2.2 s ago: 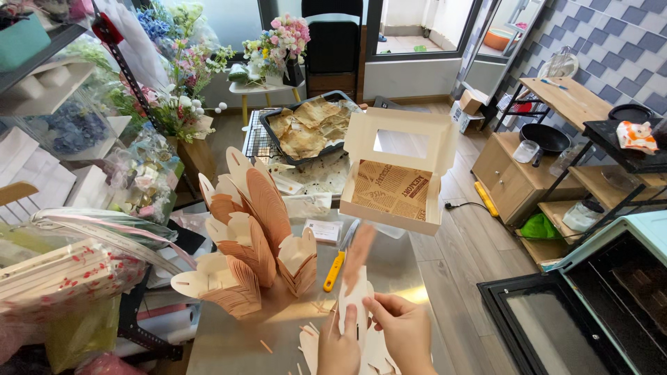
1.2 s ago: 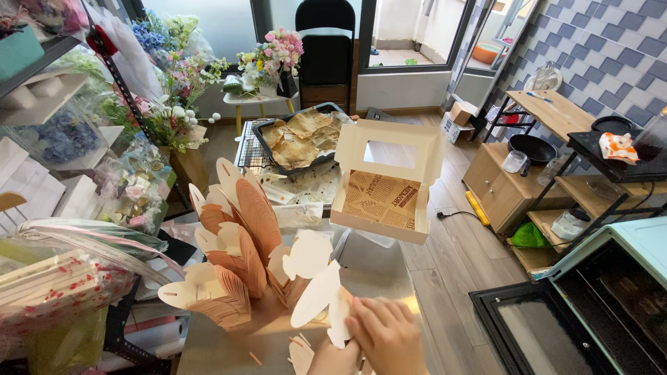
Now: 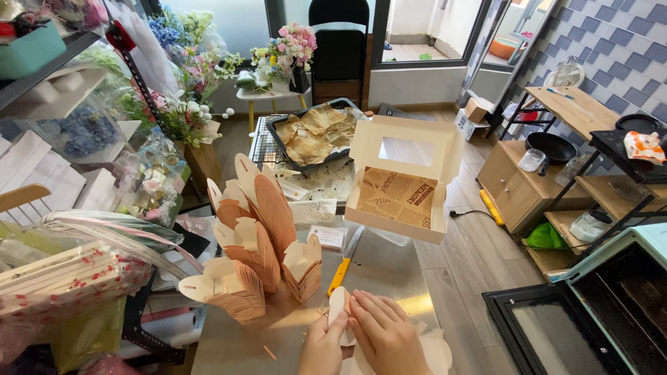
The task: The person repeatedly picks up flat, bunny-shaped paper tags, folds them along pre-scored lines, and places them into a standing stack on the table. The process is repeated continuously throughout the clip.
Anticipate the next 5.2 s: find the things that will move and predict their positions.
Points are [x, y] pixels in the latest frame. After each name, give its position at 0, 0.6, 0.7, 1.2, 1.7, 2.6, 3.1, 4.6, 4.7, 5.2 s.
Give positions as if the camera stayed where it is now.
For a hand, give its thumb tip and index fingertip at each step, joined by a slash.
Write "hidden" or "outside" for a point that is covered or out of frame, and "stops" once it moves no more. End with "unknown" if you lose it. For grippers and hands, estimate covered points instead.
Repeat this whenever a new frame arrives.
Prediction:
peach and cream die-cut paper box: [344, 321] [347, 327] [349, 320] [365, 348] [355, 337] [353, 332] [348, 361] [351, 362] [354, 365] [350, 359]
left hand: [340, 313]/[351, 306] [312, 304]/[322, 299] [299, 298]/[308, 290] [359, 366]/[357, 338] [347, 320]/[346, 321] [344, 311]/[349, 306] [351, 357]/[341, 345] [340, 333]/[348, 336] [344, 337]/[351, 340] [352, 349]/[346, 342]
right hand: [351, 321]/[354, 301] [380, 301]/[391, 263] [395, 304]/[407, 279] [376, 336]/[369, 318] [378, 324]/[370, 301] [379, 329]/[376, 307] [365, 359]/[362, 329] [367, 362]/[378, 355] [369, 365]/[379, 358] [362, 347]/[367, 333]

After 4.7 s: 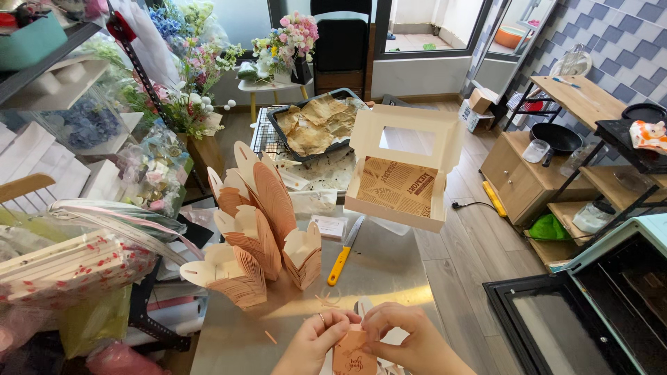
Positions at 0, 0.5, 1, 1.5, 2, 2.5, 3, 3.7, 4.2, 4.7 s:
peach and cream die-cut paper box: [353, 351] [349, 345] [350, 342] [349, 335] [332, 323] [298, 243] [298, 250] [306, 244] stops
peach and cream die-cut paper box: hidden hidden hidden [405, 341] [405, 341] [405, 341] [405, 341] [360, 329] [379, 326] [376, 312]
left hand: [344, 323]/[351, 327] [351, 335]/[345, 328] [342, 328]/[347, 327] [371, 351]/[345, 325] [304, 315]/[307, 307] [304, 327]/[299, 321] [305, 318]/[298, 312] [335, 311]/[329, 306] [365, 340]/[358, 329] [365, 311]/[369, 310]
right hand: [368, 350]/[378, 343] [361, 332]/[366, 320] [369, 320]/[364, 312] [362, 331]/[354, 314] [326, 351]/[340, 283] [295, 245]/[284, 240] [311, 253]/[318, 256] [390, 343]/[407, 304] [397, 310]/[397, 299] [391, 316]/[388, 293]

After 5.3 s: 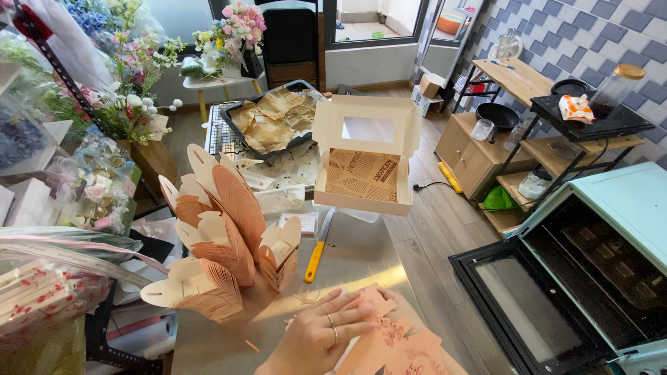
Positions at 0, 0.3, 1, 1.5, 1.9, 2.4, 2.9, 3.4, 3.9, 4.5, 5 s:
peach and cream die-cut paper box: [384, 339] [319, 286] [319, 277] [326, 276] [347, 306] [350, 315] [351, 331] [347, 306] [356, 320] [343, 315] [348, 324]
left hand: [341, 317]/[340, 287] [329, 299]/[330, 303] [327, 301]/[338, 295] [342, 310]/[347, 305] [305, 298]/[320, 286] [331, 308]/[340, 301] [328, 304]/[335, 299] [253, 291]/[305, 268] [345, 338]/[339, 316] [323, 289]/[335, 292] [340, 305]/[345, 308]
right hand: [351, 307]/[348, 303] [362, 297]/[360, 297] [364, 301]/[366, 294] [358, 298]/[362, 290] [364, 288]/[367, 279] [352, 289]/[358, 274] [342, 296]/[335, 281] [389, 293]/[384, 289] [381, 296]/[372, 284] [389, 309]/[375, 297] [369, 316]/[364, 289]

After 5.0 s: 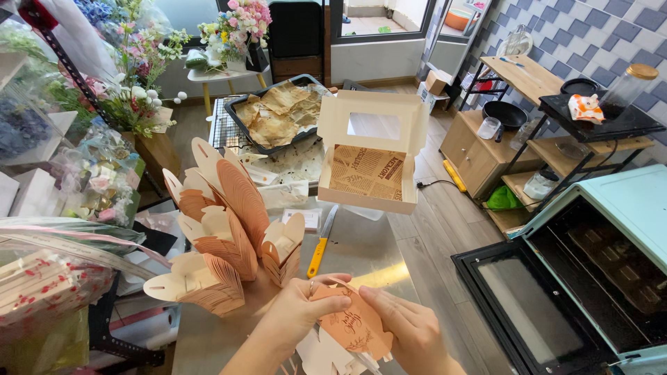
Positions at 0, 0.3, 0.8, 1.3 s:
peach and cream die-cut paper box: [352, 323] [343, 319] [343, 347] [342, 339]
left hand: [343, 303]/[348, 306] [328, 290]/[331, 275] [347, 332]/[348, 326] [327, 307]/[339, 307]
right hand: [372, 314]/[368, 287] [378, 318]/[366, 289] [356, 325]/[364, 319] [355, 325]/[363, 324]

